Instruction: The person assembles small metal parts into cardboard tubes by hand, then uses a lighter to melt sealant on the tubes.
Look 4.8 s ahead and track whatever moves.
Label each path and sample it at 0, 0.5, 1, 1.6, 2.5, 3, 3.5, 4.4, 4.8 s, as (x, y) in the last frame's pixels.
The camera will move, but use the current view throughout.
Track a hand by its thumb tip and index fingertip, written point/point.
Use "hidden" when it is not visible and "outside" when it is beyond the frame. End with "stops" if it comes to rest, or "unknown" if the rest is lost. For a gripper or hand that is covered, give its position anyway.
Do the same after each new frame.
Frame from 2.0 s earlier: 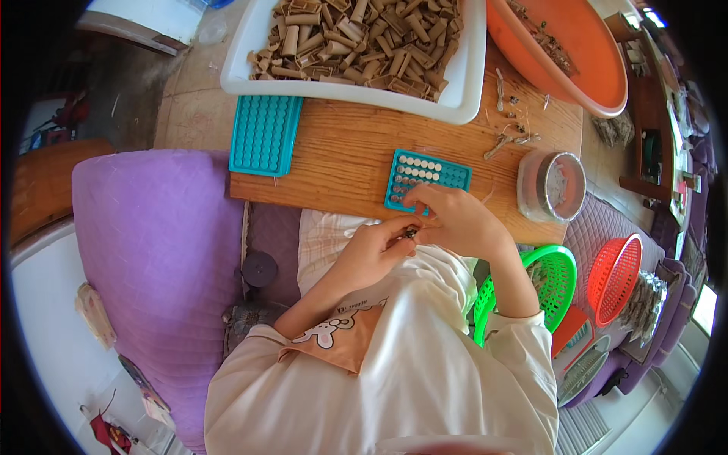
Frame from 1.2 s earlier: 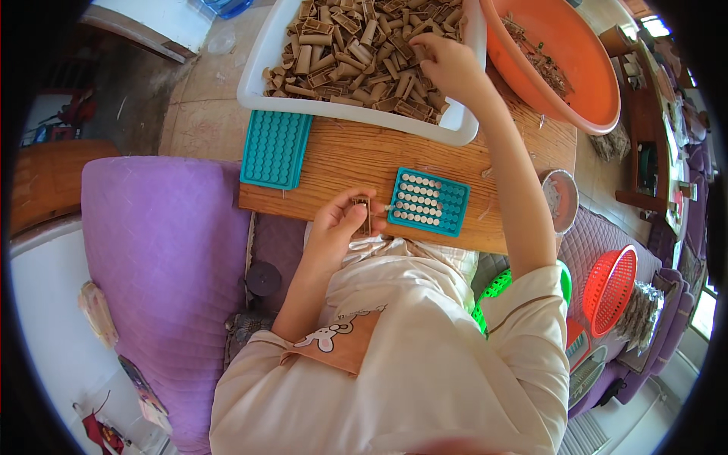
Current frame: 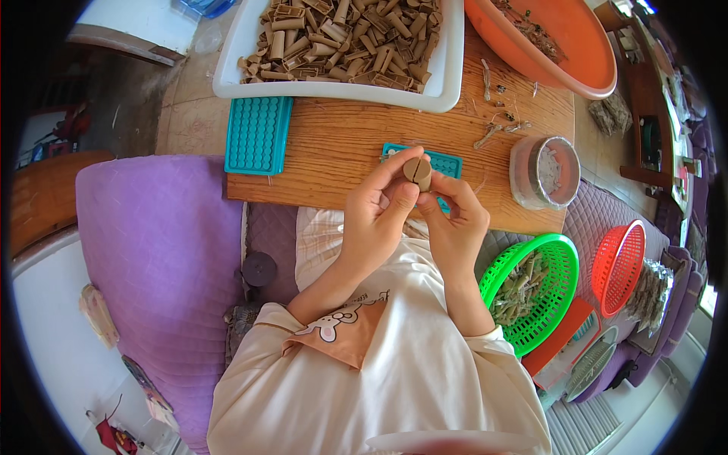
brown battery casing half: (412, 172) (419, 178) (352, 166) (351, 208) (352, 214) (352, 217) (352, 215) (381, 215) (449, 192)
brown casing cover half: (422, 174) (425, 179) (356, 167) (355, 209) (356, 215) (356, 218) (356, 216) (383, 216) (453, 194)
small white pull tab: hidden hidden hidden hidden (558, 157) (559, 156) (563, 169) (562, 170) (546, 172)
left hand: (419, 188)/(420, 153) (430, 182)/(432, 170) (328, 137)/(366, 164) (345, 172)/(357, 220) (349, 180)/(356, 224) (351, 186)/(356, 227) (350, 185)/(359, 225) (373, 197)/(402, 195) (441, 183)/(455, 165)
right hand: (416, 194)/(429, 176) (413, 195)/(413, 196) (646, 239)/(605, 197) (545, 156)/(543, 152) (562, 164)/(564, 158) (564, 172)/(560, 159) (571, 174)/(567, 173) (570, 177)/(566, 171) (558, 172)/(555, 168)

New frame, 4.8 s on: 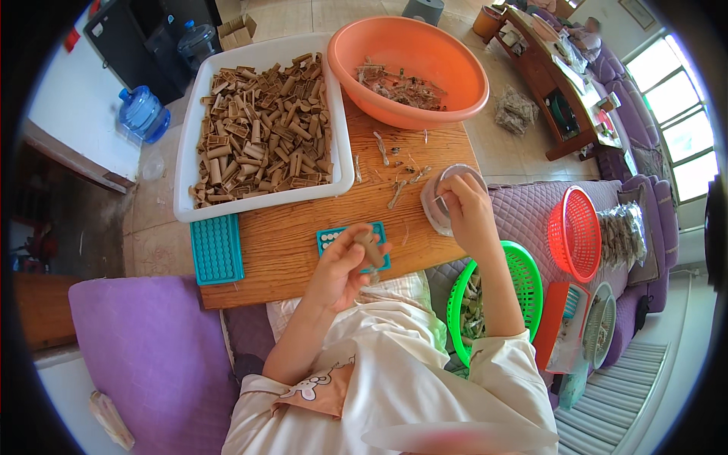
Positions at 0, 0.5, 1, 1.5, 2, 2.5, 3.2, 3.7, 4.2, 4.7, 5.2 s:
brown battery casing half: (370, 248) (398, 213) (394, 218) (387, 225) (384, 230) (378, 233) (368, 229) (369, 261) (348, 246) (355, 241) (352, 260)
brown casing cover half: (373, 248) (401, 212) (397, 218) (390, 225) (386, 230) (381, 232) (370, 227) (372, 261) (350, 245) (356, 240) (353, 258)
bundled LED wire string: (373, 276) (386, 262) (378, 264) (373, 268) (368, 271) (368, 271) (371, 249) (373, 231) (335, 227) (372, 191) (382, 238)
small white pull tab: (439, 198) (413, 197) (406, 202) (398, 208) hidden hidden hidden hidden hidden hidden hidden
left hand: (360, 243)/(367, 226) (382, 194)/(404, 187) (384, 203)/(406, 201) (376, 206)/(395, 201) (379, 216)/(397, 213) (370, 218)/(387, 212) (368, 231)/(373, 216) (382, 280)/(351, 259) (364, 262)/(332, 250) (331, 253)/(350, 236) (368, 263)/(359, 232)
right hand: (449, 193)/(445, 191) (429, 195)/(436, 173) (424, 208)/(425, 186) (415, 213)/(411, 196) (402, 223)/(402, 215) (394, 221)/(388, 212) (375, 247)/(374, 230) (379, 270)/(376, 248) (354, 253)/(348, 230) (355, 242)/(344, 235) (348, 264)/(338, 264)

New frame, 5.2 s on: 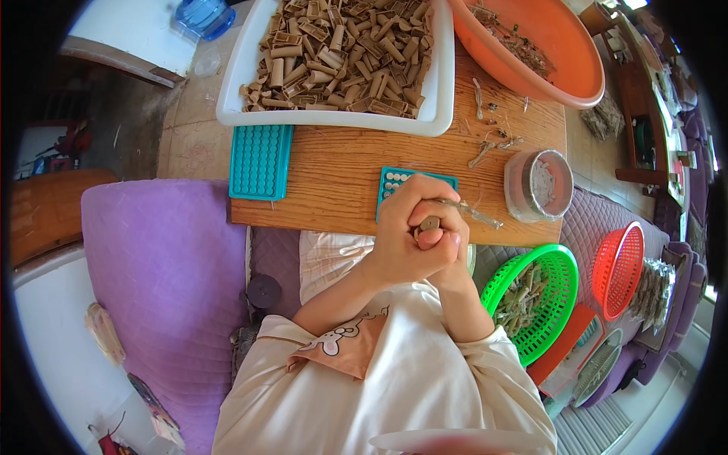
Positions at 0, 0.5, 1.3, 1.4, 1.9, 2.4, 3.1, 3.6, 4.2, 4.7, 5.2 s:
brown battery casing half: (429, 226) (468, 209) (484, 247) (494, 254) hidden hidden hidden hidden hidden hidden hidden
brown casing cover half: (431, 224) (470, 210) (486, 247) (497, 254) hidden hidden hidden hidden hidden hidden hidden
bundled LED wire string: (472, 213) (473, 149) (478, 202) (538, 250) hidden hidden hidden hidden hidden hidden hidden
bundled LED wire string: hidden hidden hidden hidden hidden (494, 189) (455, 238) (451, 240) (453, 204) (468, 200) (469, 194)
left hand: (444, 234)/(448, 196) (472, 241)/(418, 208) (497, 264)/(468, 238) (501, 272)/(483, 244) (482, 147)/(481, 137) (503, 164)/(510, 158) (445, 209)/(439, 192) (441, 220)/(434, 196) (452, 216)/(442, 191) (415, 130)/(416, 115) (365, 43)/(369, 36)
right hand: (426, 232)/(410, 224) (515, 183)/(474, 187) (510, 226)/(492, 230) (521, 240)/(505, 244) (542, 291)/(531, 283) (529, 227)/(537, 215) (454, 209)/(460, 185) (443, 213)/(450, 197) (452, 204)/(463, 193) (467, 203)/(477, 189) (463, 205)/(475, 193)

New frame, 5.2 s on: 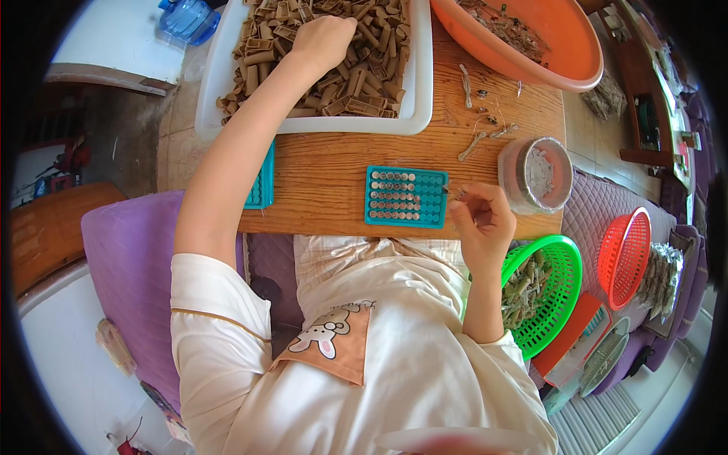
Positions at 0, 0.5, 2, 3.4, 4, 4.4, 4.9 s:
bundled LED wire string: (456, 191) (463, 198) (429, 225) (411, 209) hidden hidden hidden
brown battery casing half: hidden (415, 176) (404, 196) (385, 195) (365, 203) (372, 217) (382, 218)
silver button battery: hidden hidden hidden hidden hidden (413, 180) (391, 212)
left hand: (340, 37)/(344, 30) (443, 190)/(444, 149) (402, 202)/(411, 170) (388, 200)/(387, 175) (361, 198)/(364, 174) (371, 216)/(375, 186) (382, 212)/(391, 197)
right hand: (450, 203)/(462, 191) (457, 207)/(477, 196) (428, 215)/(437, 201) (395, 199)/(397, 169) (422, 176)/(419, 163) (419, 184)/(420, 171) (404, 216)/(405, 205)

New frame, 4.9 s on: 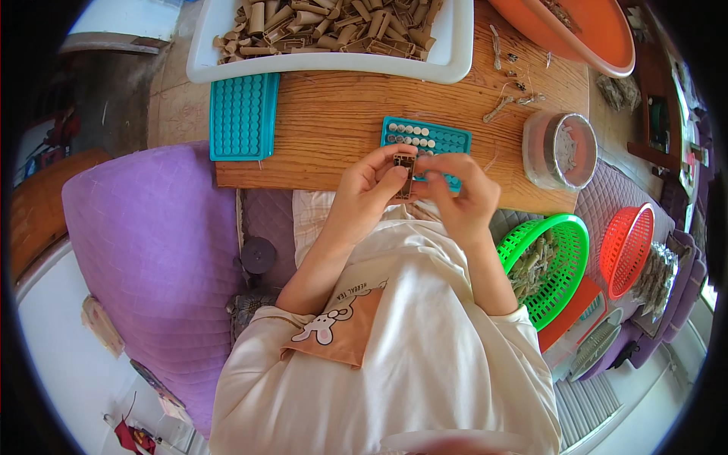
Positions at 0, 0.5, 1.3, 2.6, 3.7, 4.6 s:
brown battery casing half: (403, 175) (400, 185) (396, 205) (406, 185) (356, 169) (400, 149)
silver button battery: (414, 168) (403, 178) hidden hidden hidden hidden
left hand: (404, 167)/(413, 152) (400, 177)/(408, 158) (397, 195)/(412, 185) (409, 197)/(416, 179) (346, 153)/(364, 134) (386, 150)/(386, 109)
right hand: (428, 174)/(432, 162) (443, 157)/(444, 147) (446, 170)/(447, 154) (417, 188)/(402, 164) outside (441, 164)/(443, 141)

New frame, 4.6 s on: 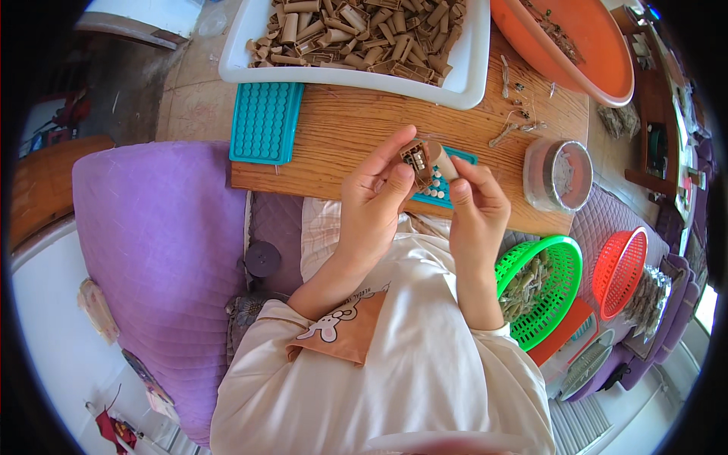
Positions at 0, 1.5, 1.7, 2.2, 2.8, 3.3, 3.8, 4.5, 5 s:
bundled LED wire string: hidden hidden hidden hidden (449, 232) (449, 225) (453, 219) (427, 229) (430, 227)
brown battery casing half: (417, 165) (389, 159) (422, 168) (444, 181) (443, 190) (443, 196) (448, 199) (435, 169) (418, 154)
brown casing cover half: (444, 163) (393, 160) (425, 168) (447, 182) (446, 191) (445, 196) (450, 200) (437, 168) (421, 153)
small white pull tab: hidden hidden hidden hidden (464, 177) (464, 180) (461, 186) (428, 158) (403, 138)
left hand: (406, 164)/(407, 128) (358, 148)/(405, 137) (409, 160)/(432, 144) (431, 168)/(452, 159) (428, 172)/(455, 177) (430, 177)/(456, 181) (441, 176)/(463, 187) (424, 148)/(452, 158) (394, 143)/(424, 136)
right hand: (452, 181)/(454, 161) (568, 171)/(572, 165) (557, 169)/(561, 166) (575, 170)/(572, 156) (480, 182)/(475, 173) (479, 189)/(486, 174) (473, 190)/(475, 178) (473, 171)/(476, 151) (430, 189)/(465, 159)

